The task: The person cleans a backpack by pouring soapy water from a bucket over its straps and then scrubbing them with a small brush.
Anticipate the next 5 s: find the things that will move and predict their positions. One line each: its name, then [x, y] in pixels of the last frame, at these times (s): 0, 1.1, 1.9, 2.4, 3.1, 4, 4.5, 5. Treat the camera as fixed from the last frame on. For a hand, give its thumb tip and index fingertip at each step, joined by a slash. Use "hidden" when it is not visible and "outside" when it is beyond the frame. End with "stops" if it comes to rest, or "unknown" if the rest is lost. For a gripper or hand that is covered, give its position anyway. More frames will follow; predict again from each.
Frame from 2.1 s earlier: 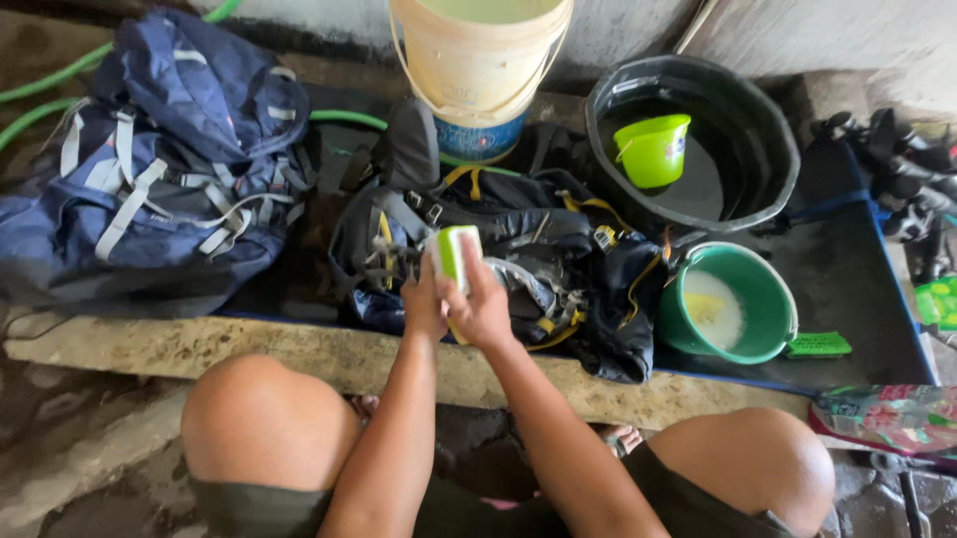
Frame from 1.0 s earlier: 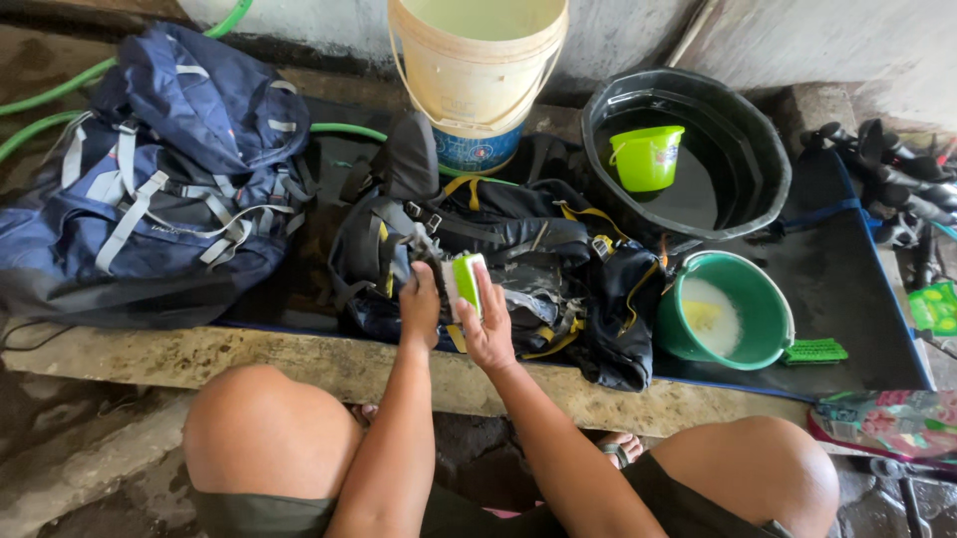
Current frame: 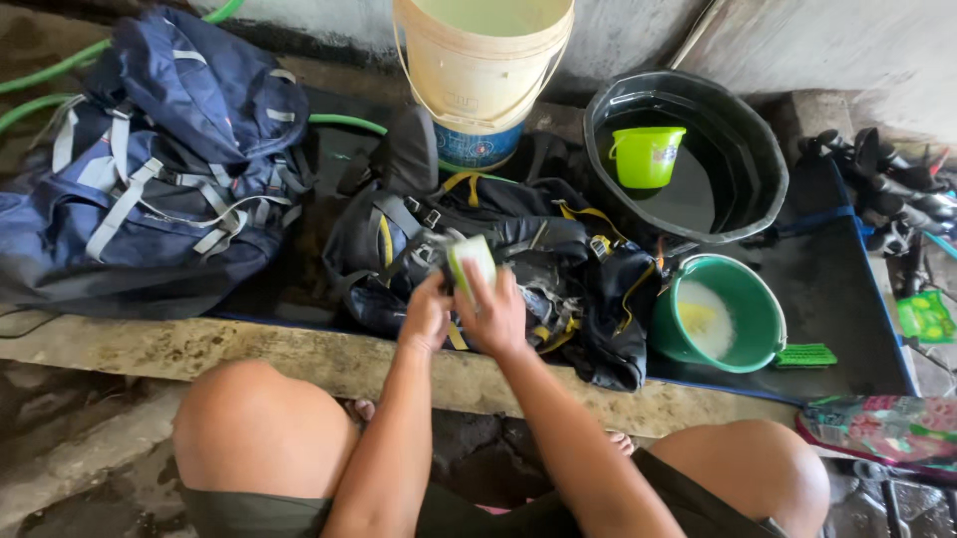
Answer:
green and white scrub brush: [471, 266] [495, 284] [563, 305] [564, 300] [576, 285] [712, 279] [475, 275] [474, 290]
left hand: [466, 294]/[464, 269] [435, 248]/[415, 243] [420, 273]/[403, 256] [491, 270]/[487, 243] [470, 340]/[475, 303] [523, 268]/[503, 260] [479, 313]/[472, 314] [489, 335]/[474, 323]
right hand: [460, 293]/[462, 262] [485, 298]/[508, 268] [549, 319]/[547, 305] [546, 313]/[572, 293] [561, 296]/[577, 276] [717, 276]/[716, 284] [471, 294]/[483, 265] [482, 300]/[493, 295]

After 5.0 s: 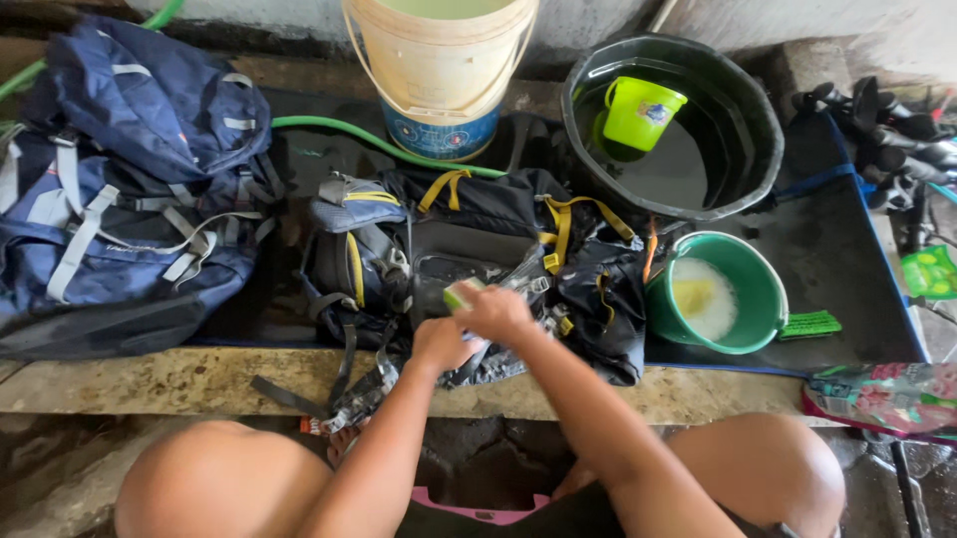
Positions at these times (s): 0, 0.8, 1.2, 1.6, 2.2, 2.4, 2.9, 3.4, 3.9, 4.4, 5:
green and white scrub brush: [462, 297] [681, 296] [687, 265] [455, 304] [535, 254] [552, 267] [553, 254] [559, 257] [546, 268] [525, 273] [541, 278]
left hand: [481, 345]/[465, 332] [479, 300]/[464, 289] [476, 315]/[472, 307] [464, 332]/[453, 324] [474, 357]/[461, 337] [485, 337]/[461, 341] [487, 346]/[476, 335] [486, 337]/[470, 335] [481, 335]/[468, 324] [484, 340]/[462, 323] [449, 288]/[446, 295]
right hand: [471, 308]/[483, 301] [672, 316]/[679, 310] [680, 275]/[681, 263] [462, 330]/[468, 288] [522, 274]/[528, 253] [535, 279]/[552, 253] [540, 262]/[564, 245] [546, 266]/[568, 249] [538, 281]/[552, 263] [512, 296]/[534, 272] [522, 293]/[548, 270]

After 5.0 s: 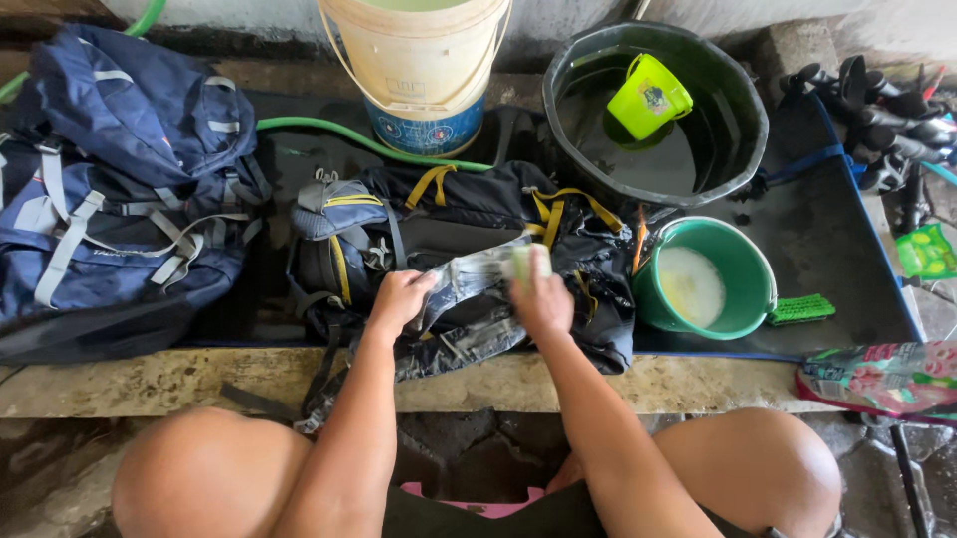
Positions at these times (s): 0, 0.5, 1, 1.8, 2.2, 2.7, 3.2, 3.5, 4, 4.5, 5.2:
green and white scrub brush: [526, 266] [498, 270] [457, 268] [513, 258] [438, 295] [511, 232] [587, 222] [537, 238] [479, 276] [466, 292] [445, 274]
black backpack with yellow straps: [464, 266] [461, 268] [462, 269] [465, 268] [464, 266] [455, 274] stops
left hand: [434, 279]/[433, 286] [420, 266]/[429, 281] [421, 276]/[425, 293] [432, 322]/[426, 307] [423, 308]/[410, 307] [469, 261]/[450, 261] [466, 255]/[452, 249] [434, 247]/[426, 257] [400, 273]/[403, 283] [373, 278]/[396, 292] [425, 298]/[414, 268]
right hand: [508, 282]/[533, 259] [481, 290]/[498, 255] [450, 290]/[464, 255] [504, 271]/[523, 245] [429, 319]/[448, 282] [522, 236]/[509, 236] [608, 217]/[594, 217] [517, 248]/[545, 229] [467, 282]/[489, 257] [448, 308]/[466, 276] [441, 284]/[463, 254]

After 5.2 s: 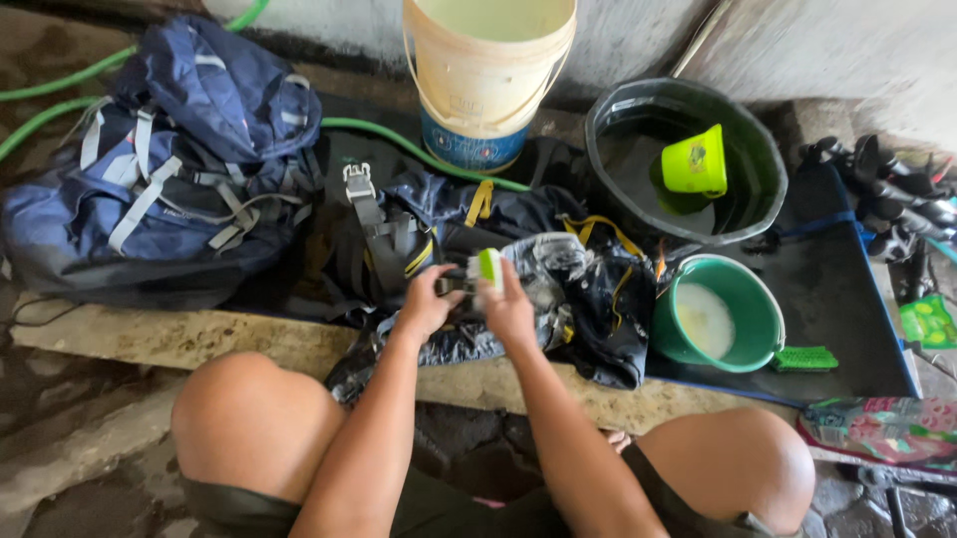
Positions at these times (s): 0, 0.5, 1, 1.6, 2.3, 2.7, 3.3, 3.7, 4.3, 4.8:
green and white scrub brush: [486, 273] [472, 277] [456, 280] [482, 274] [466, 275] [462, 272] [458, 281] [522, 275] [536, 271] [508, 278]
left hand: [462, 294]/[456, 266] [458, 295]/[452, 274] [452, 292]/[454, 276] [458, 296]/[455, 271] [458, 277]/[452, 259] [443, 252]/[449, 252] [437, 267]/[441, 272] [419, 256]/[425, 249] [489, 281]/[477, 273] [459, 266]/[464, 276]
right hand: [483, 281]/[504, 258] [458, 303]/[473, 264] [451, 306]/[460, 262] [475, 303]/[480, 263] [459, 301]/[475, 272] [449, 293]/[466, 261] [439, 297]/[453, 266] [539, 279]/[518, 284] [543, 272]/[556, 266] [492, 289]/[517, 268]

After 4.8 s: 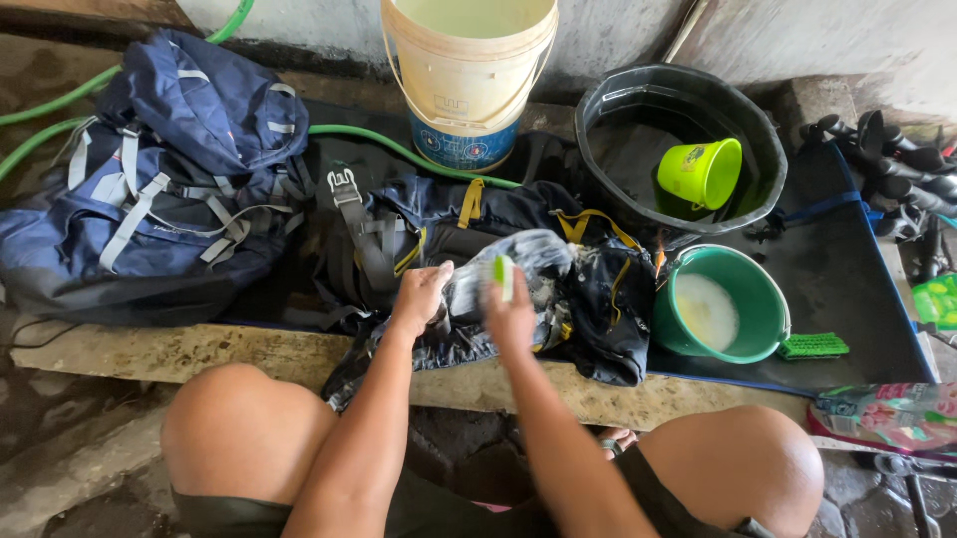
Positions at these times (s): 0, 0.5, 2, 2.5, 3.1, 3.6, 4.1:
green and white scrub brush: [501, 276] [479, 285] [527, 267] [492, 272] [478, 285] [474, 286] [529, 276]
left hand: [452, 266]/[458, 277] [440, 261]/[443, 272] [453, 280]/[453, 273] [438, 276]/[440, 272] [435, 267]/[440, 265] [438, 263]/[440, 262] [454, 280]/[460, 277]
right hand: [485, 288]/[509, 266] [468, 294]/[492, 270] [513, 284]/[536, 252] [477, 289]/[505, 255] [473, 285]/[508, 266] [470, 284]/[502, 271] [509, 284]/[541, 263]

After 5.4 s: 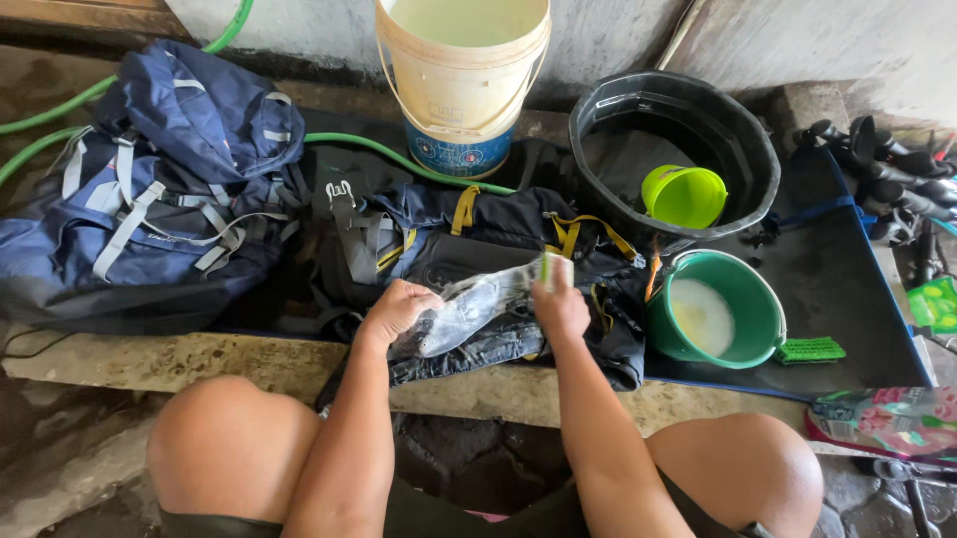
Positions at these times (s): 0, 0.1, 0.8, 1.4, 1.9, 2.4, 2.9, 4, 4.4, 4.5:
green and white scrub brush: [550, 271] [555, 273] [504, 287] [450, 291] [453, 290] [495, 272] [490, 252] [468, 292] [491, 261] [474, 260]
left hand: [440, 303]/[442, 306] [443, 305]/[444, 307] [447, 309]/[445, 297] [414, 288]/[435, 267] [430, 277]/[427, 252] [435, 267]/[426, 243] [433, 255]/[443, 257] [448, 255]/[461, 253] [483, 285]/[477, 281] [498, 294]/[490, 294]
right hand: [533, 286]/[555, 259] [536, 284]/[560, 261] [484, 300]/[502, 280] [435, 304]/[463, 274] [434, 303]/[463, 273] [502, 272]/[490, 274] [483, 261]/[512, 232] [467, 318]/[476, 279] [501, 265]/[500, 236] [486, 262]/[487, 240]

